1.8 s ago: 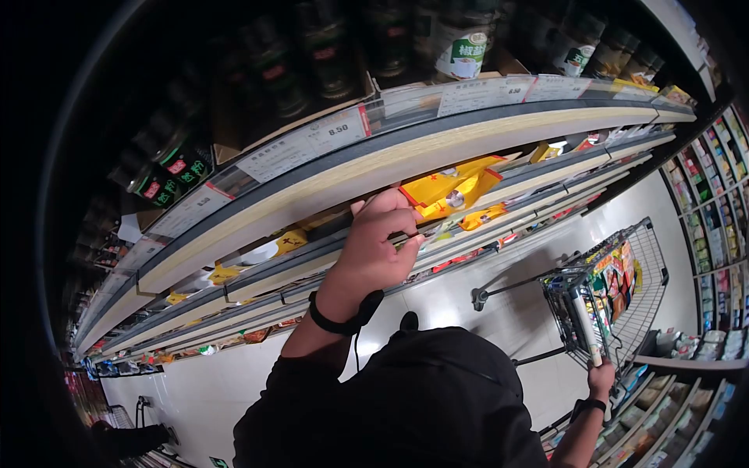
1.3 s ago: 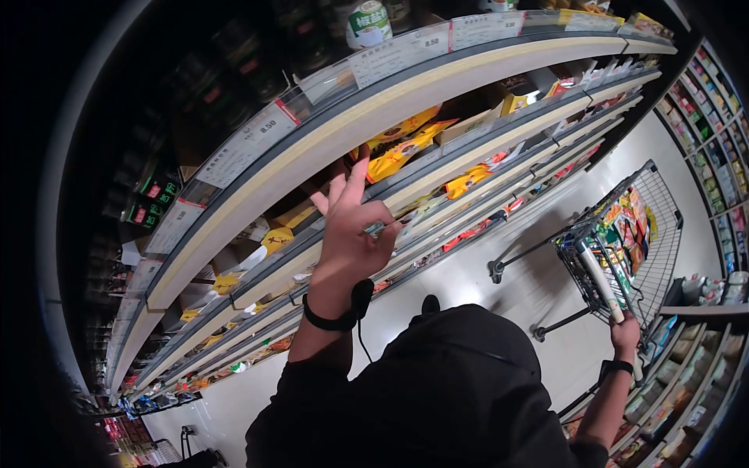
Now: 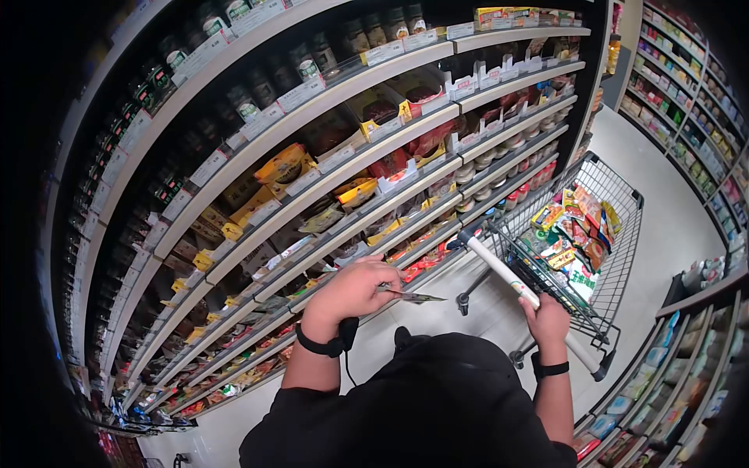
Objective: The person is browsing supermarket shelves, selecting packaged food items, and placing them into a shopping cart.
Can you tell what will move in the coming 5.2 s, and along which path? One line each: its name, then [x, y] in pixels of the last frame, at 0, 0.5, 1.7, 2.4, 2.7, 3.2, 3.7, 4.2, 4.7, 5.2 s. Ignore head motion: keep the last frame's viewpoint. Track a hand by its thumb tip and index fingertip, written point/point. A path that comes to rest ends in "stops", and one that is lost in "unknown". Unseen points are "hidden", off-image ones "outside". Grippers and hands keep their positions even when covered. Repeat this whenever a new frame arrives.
white chili powder packet: [414, 297] [449, 249] [437, 139] [441, 133] [458, 129] [496, 142] [505, 144] [508, 146] [523, 143] [537, 141]
wire shopping cart with groceries: [566, 248] [571, 231] [578, 201] [583, 192] stops
left hand: [393, 295]/[391, 292] [431, 250]/[431, 246] [425, 131]/[420, 126] [425, 120]/[422, 117] [445, 122]/[442, 117] [488, 135]/[485, 135] [497, 135]/[493, 135] [500, 137]/[497, 137] [516, 134]/[512, 135] [531, 132]/[528, 134]
right hand: [522, 301]/[540, 309] [535, 281]/[552, 290] [562, 208]/[573, 216] [571, 196]/[580, 204] [576, 209]/[578, 200] [574, 226]/[567, 234] [570, 219]/[562, 232] [570, 224]/[562, 236] [584, 223]/[574, 233] [591, 229]/[584, 230]

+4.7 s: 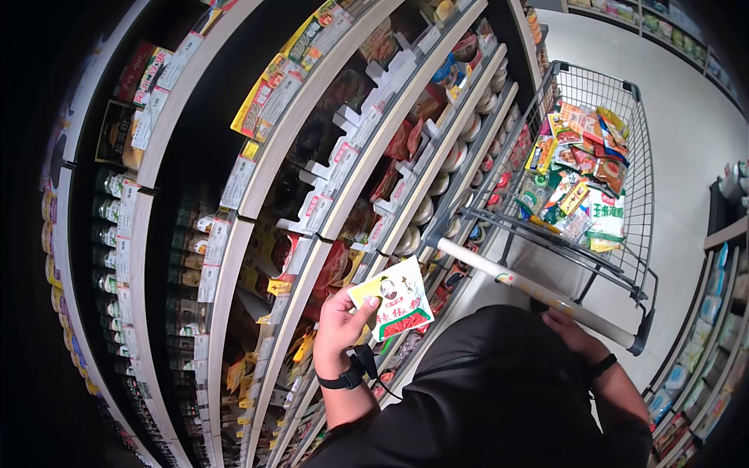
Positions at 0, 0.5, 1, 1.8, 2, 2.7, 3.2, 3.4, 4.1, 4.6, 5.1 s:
white chili powder packet: [394, 301] [418, 276] [442, 253] [494, 229] [507, 228] [523, 207] [525, 200] [526, 198] stops
wire shopping cart with groceries: [571, 191] [570, 195] [570, 190] [579, 183] [584, 175] [582, 175] [575, 183] [576, 183] [573, 185] [574, 185] [577, 180]
left hand: [376, 300]/[374, 298] [401, 274]/[401, 273] [428, 250]/[424, 250] [474, 217]/[475, 211] [490, 213]/[485, 211] [507, 194]/[498, 193] [511, 188]/[501, 187] stops
right hand: [545, 315]/[536, 322] [557, 319]/[551, 312] [566, 323]/[560, 319] [662, 304]/[645, 310] [634, 307]/[662, 276] [627, 289]/[639, 273] [626, 285]/[635, 272] [627, 284]/[634, 271] [627, 284]/[634, 270] [629, 284]/[635, 271] [628, 267]/[636, 256]

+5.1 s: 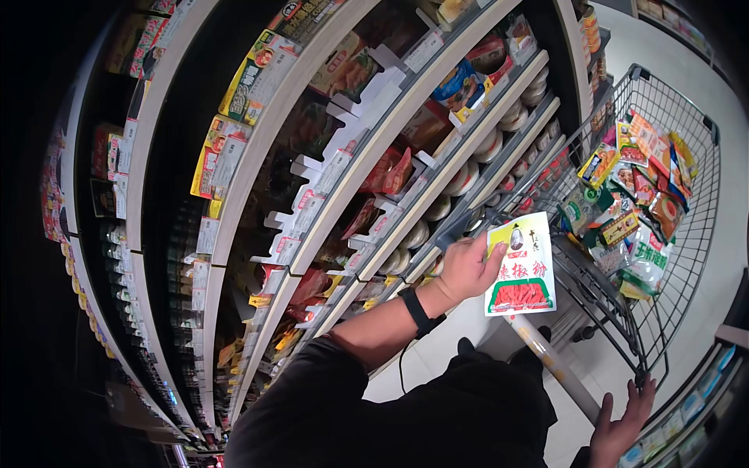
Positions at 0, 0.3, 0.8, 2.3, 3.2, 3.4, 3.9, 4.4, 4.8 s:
white chili powder packet: [521, 266] [523, 263] [529, 266] [430, 400] outside outside outside outside outside
wire shopping cart with groceries: [614, 225] [622, 217] [636, 214] [470, 367] outside outside outside outside outside
left hand: [504, 248]/[492, 250] [508, 245]/[494, 249] [514, 248]/[503, 248] [412, 384]/[419, 367] outside/[378, 457] outside/[369, 465] outside outside outside
right hand: [615, 396]/[635, 382] [611, 396]/[636, 381] [618, 394]/[640, 382] outside/[579, 458] outside outside outside outside outside

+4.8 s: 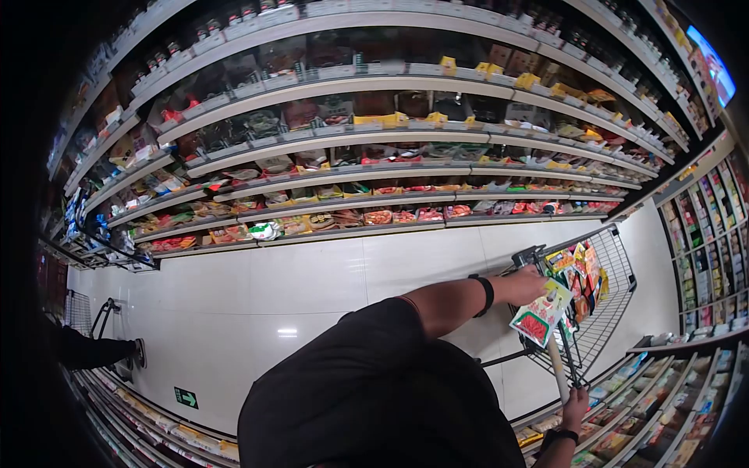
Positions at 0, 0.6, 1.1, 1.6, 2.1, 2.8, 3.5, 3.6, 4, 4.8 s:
white chili powder packet: [542, 311] [440, 320] [356, 338] [265, 349] [209, 333] [197, 329] [199, 323] [194, 319] [200, 306] [228, 274]
wire shopping cart with groceries: [576, 295] [497, 306] [416, 349] [332, 354] [252, 343] [221, 373] [224, 341] [224, 335] [246, 314] [249, 320]
left hand: [545, 293]/[540, 289] [445, 300]/[444, 296] [357, 318]/[360, 311] [263, 330]/[268, 322] [205, 316]/[212, 312] [190, 313]/[198, 308] [194, 305]/[203, 304] [191, 303]/[200, 300] [200, 288]/[209, 284] [227, 253]/[236, 249]
right hand: [574, 390]/[574, 389] [494, 424]/[500, 421] [418, 446]/[420, 449] [346, 457]/[352, 458] [271, 444]/[277, 448] [237, 437]/[244, 442] [241, 431]/[247, 436] [243, 430]/[249, 435] [255, 425]/[261, 427] [206, 317]/[225, 324]

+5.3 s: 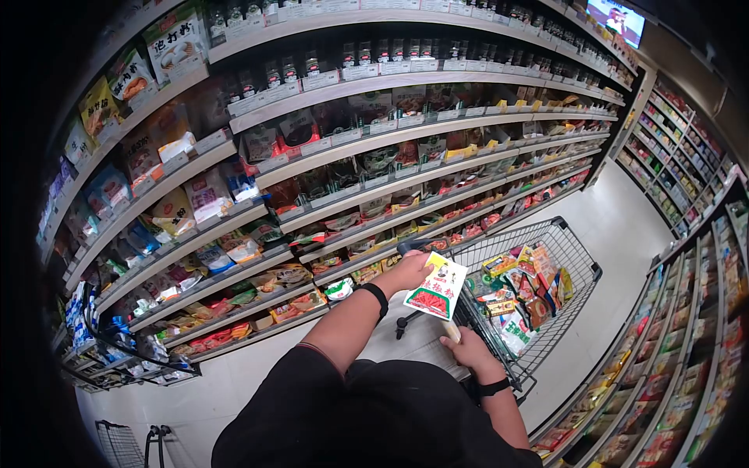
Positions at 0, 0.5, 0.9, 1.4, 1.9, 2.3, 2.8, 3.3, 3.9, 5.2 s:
white chili powder packet: [437, 287] [441, 294] [441, 293] [442, 292] [441, 283] [343, 273] [280, 244] [284, 230] [407, 229] [457, 285]
wire shopping cart with groceries: [518, 297] [521, 299] [525, 299] [524, 298] [514, 293] [495, 286] [475, 272] [479, 248] [535, 244] [562, 255]
left hand: [433, 268]/[434, 264] [436, 276]/[436, 271] [437, 276]/[439, 272] [437, 275]/[435, 272] [434, 263]/[442, 261] [330, 260]/[339, 256] [262, 238]/[270, 237] [270, 221]/[284, 219] [418, 214]/[422, 222] [478, 284]/[471, 292]
right hand: [442, 340]/[453, 340] [449, 346]/[462, 345] [449, 346]/[462, 345] [448, 346]/[461, 345] [450, 344]/[464, 342] [452, 342]/[468, 341] [455, 332]/[470, 328] [469, 321]/[484, 318] [489, 308]/[496, 306] [519, 288]/[526, 288]

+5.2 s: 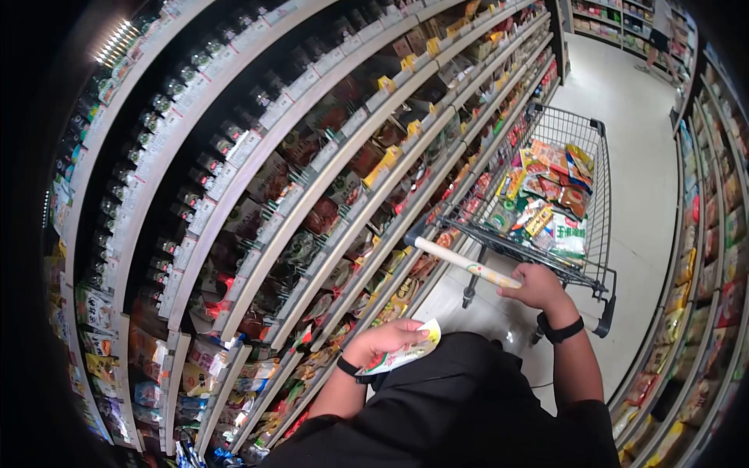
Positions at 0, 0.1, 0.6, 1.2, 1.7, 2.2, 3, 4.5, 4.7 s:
white chili powder packet: [405, 349] [410, 342] [427, 324] [437, 325] [432, 331] [439, 331] [443, 330] stops
wire shopping cart with groceries: [541, 207] [541, 205] [542, 199] [538, 205] [533, 206] [533, 209] [529, 210] [528, 212] [523, 214]
left hand: [430, 333]/[432, 342] [434, 321]/[438, 331] [423, 306]/[439, 294] [430, 320]/[443, 298] [423, 335]/[435, 319] [430, 332]/[446, 312] [435, 330]/[452, 307] [443, 324]/[459, 310] [444, 323]/[458, 309]

